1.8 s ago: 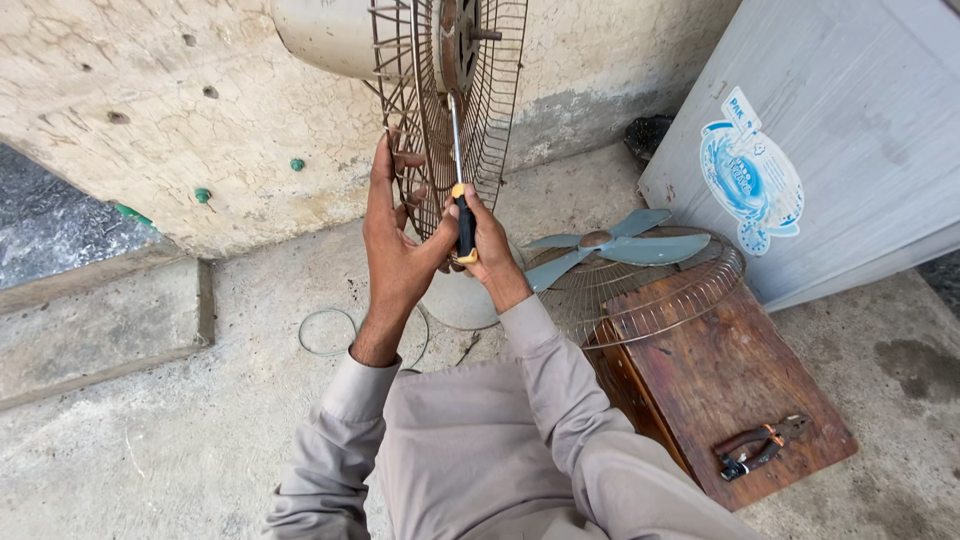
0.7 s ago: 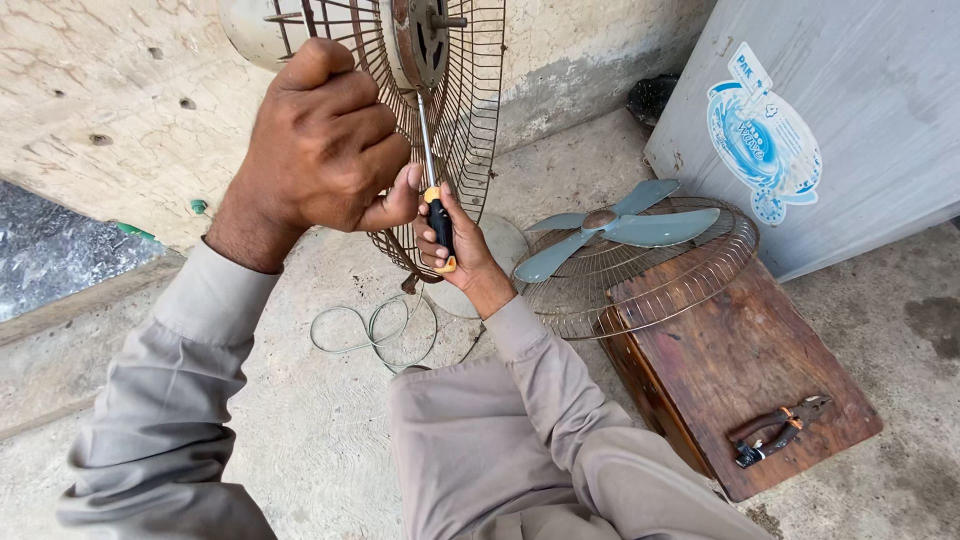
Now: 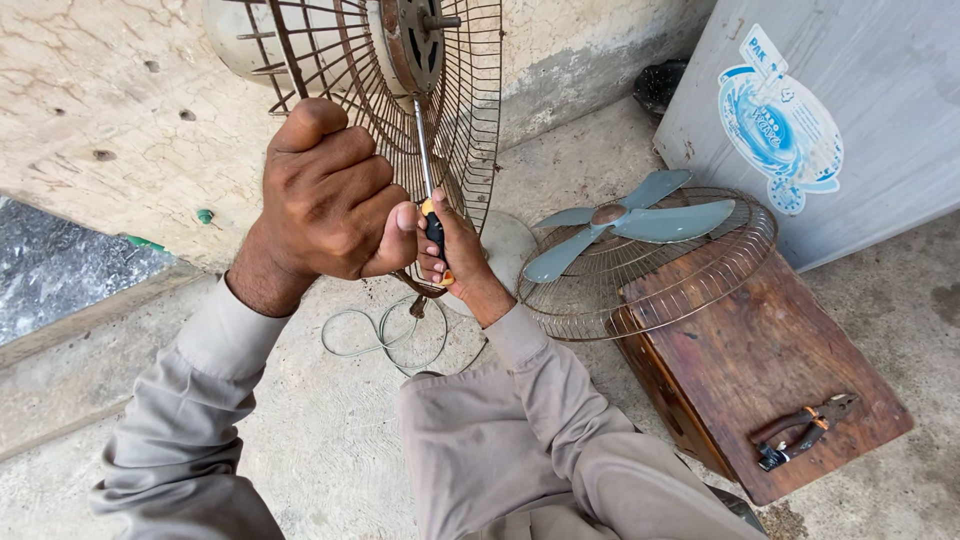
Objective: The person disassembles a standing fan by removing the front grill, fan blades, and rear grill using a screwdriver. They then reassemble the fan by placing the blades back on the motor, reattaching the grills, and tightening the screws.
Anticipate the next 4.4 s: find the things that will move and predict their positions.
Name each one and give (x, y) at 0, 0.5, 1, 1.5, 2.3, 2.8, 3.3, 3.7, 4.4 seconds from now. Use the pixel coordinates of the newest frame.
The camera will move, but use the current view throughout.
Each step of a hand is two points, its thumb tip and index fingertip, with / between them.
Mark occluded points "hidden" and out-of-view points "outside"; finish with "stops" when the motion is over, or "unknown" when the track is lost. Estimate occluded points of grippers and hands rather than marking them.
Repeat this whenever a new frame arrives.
standing fan head with rusty rear grill: (415, 30) (403, 40) (417, 44) (413, 46) (412, 51) (401, 54) stops
right hand: (444, 191)/(426, 229) (435, 196)/(428, 225) (441, 203)/(428, 232) (442, 205)/(431, 231) (448, 195)/(430, 226) (430, 199)/(448, 209) (443, 208)/(437, 217) (436, 203)/(443, 218) (443, 192)/(440, 210)

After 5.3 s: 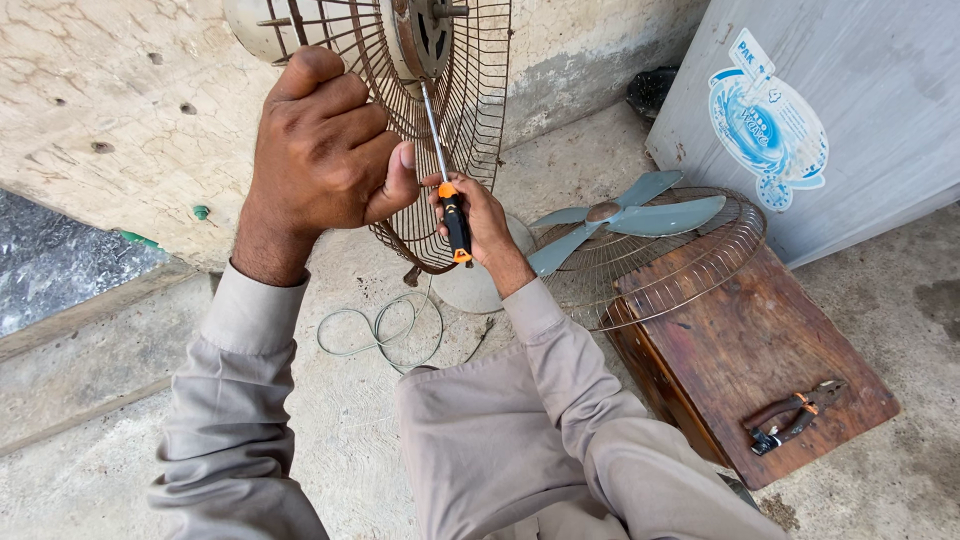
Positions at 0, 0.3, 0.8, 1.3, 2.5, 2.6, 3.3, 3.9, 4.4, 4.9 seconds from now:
black and orange screwdriver: (446, 186) (441, 185) (433, 188) (434, 188) (427, 195) (426, 197) (478, 145) (493, 126) (490, 139) (506, 132)
standing fan head with rusty rear grill: (423, 19) (422, 14) (412, 5) (420, 4) (408, 16) (409, 22) (390, 37) (386, 44) (383, 48) (393, 48)
left hand: (407, 136)/(367, 164) (396, 136)/(355, 166) (393, 133)/(358, 159) (391, 139)/(354, 170) (347, 140)/(300, 166) (346, 137)/(297, 166) (197, 96)/(172, 80) unknown
right hand: (458, 176)/(430, 182) (438, 188)/(426, 174) (437, 172)/(423, 183) (434, 172)/(423, 181) (420, 167)/(426, 173) (416, 167)/(426, 175) (450, 131)/(455, 138) (467, 133)/(479, 132) (460, 155)/(473, 150) (506, 153)/(508, 132)

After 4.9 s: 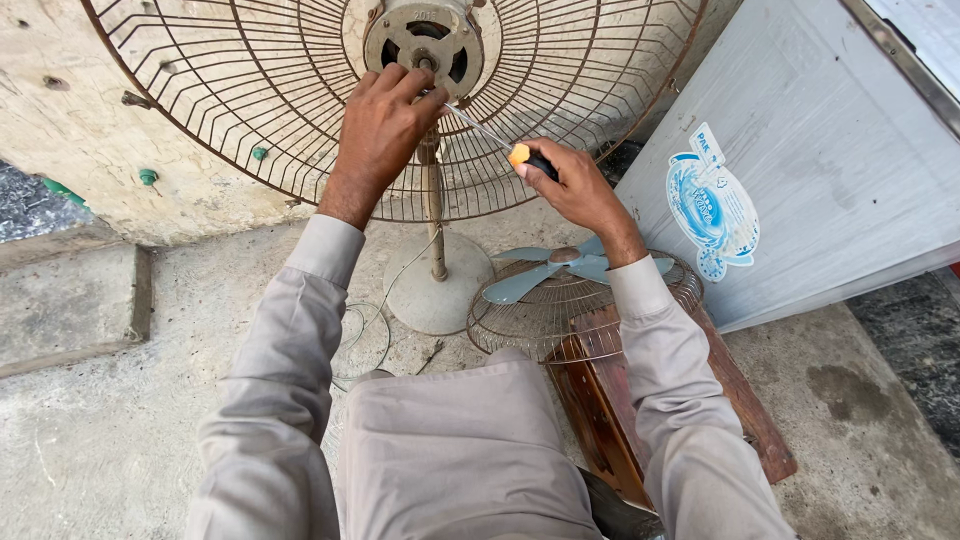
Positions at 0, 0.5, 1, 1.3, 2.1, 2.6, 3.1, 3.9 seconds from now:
black and orange screwdriver: (516, 152) (590, 86) (581, 88) (565, 98) (551, 78) (551, 77) (553, 76) (550, 55)
standing fan head with rusty rear grill: (425, 51) (421, 41) (422, 36) (408, 38) (410, 39) (408, 46) (408, 46) (400, 43)
left hand: (444, 112)/(439, 93) (465, 90)/outside (435, 55)/(463, 4) (420, 75)/(447, 10) (469, 77)/(440, 8) (466, 62)/(435, 4) (465, 59)/(435, 2) (452, 51)/outside
right hand: (513, 170)/(517, 152) (582, 105)/(597, 77) (576, 108)/(590, 80) (567, 123)/(589, 85) (555, 99)/(575, 71) (556, 99)/(572, 66) (559, 100)/(573, 63) (556, 73)/(583, 38)

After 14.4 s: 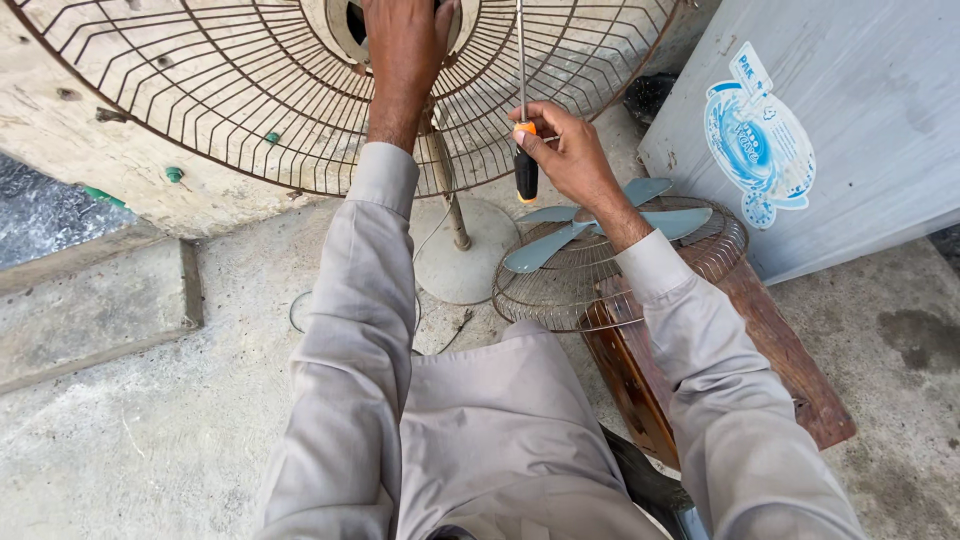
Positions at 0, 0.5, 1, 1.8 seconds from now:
black and orange screwdriver: (523, 126) (508, 152) (699, 290) (741, 415)
right hand: (517, 133)/(514, 114) (505, 166)/(504, 145) (697, 298)/(713, 287) (734, 418)/(746, 426)

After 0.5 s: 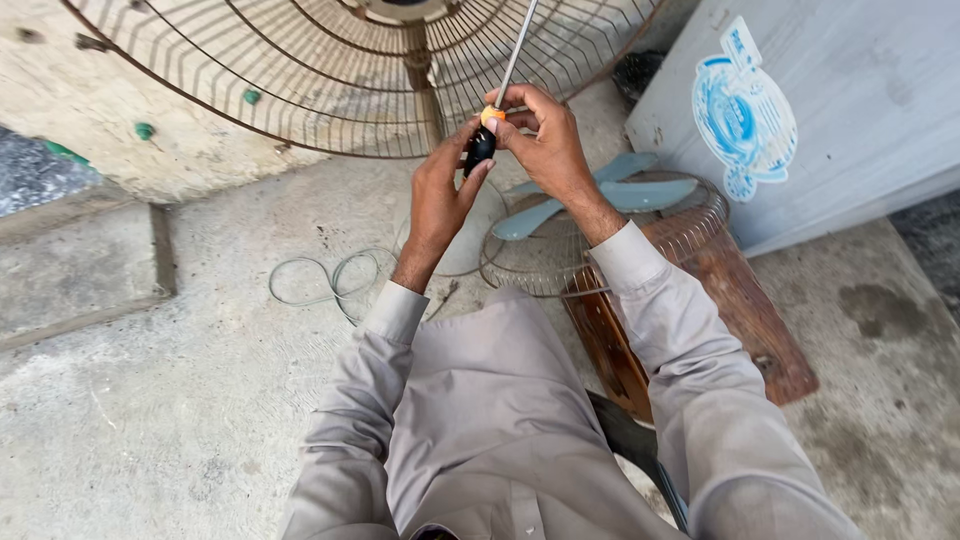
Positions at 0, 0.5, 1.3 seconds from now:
black and orange screwdriver: (495, 108) (679, 250) (716, 374)
left hand: (495, 166)/(477, 117) (654, 289)/(657, 253) (683, 398)/(697, 370)
right hand: (492, 122)/(491, 101) (678, 258)/(692, 248) (709, 378)/(720, 385)

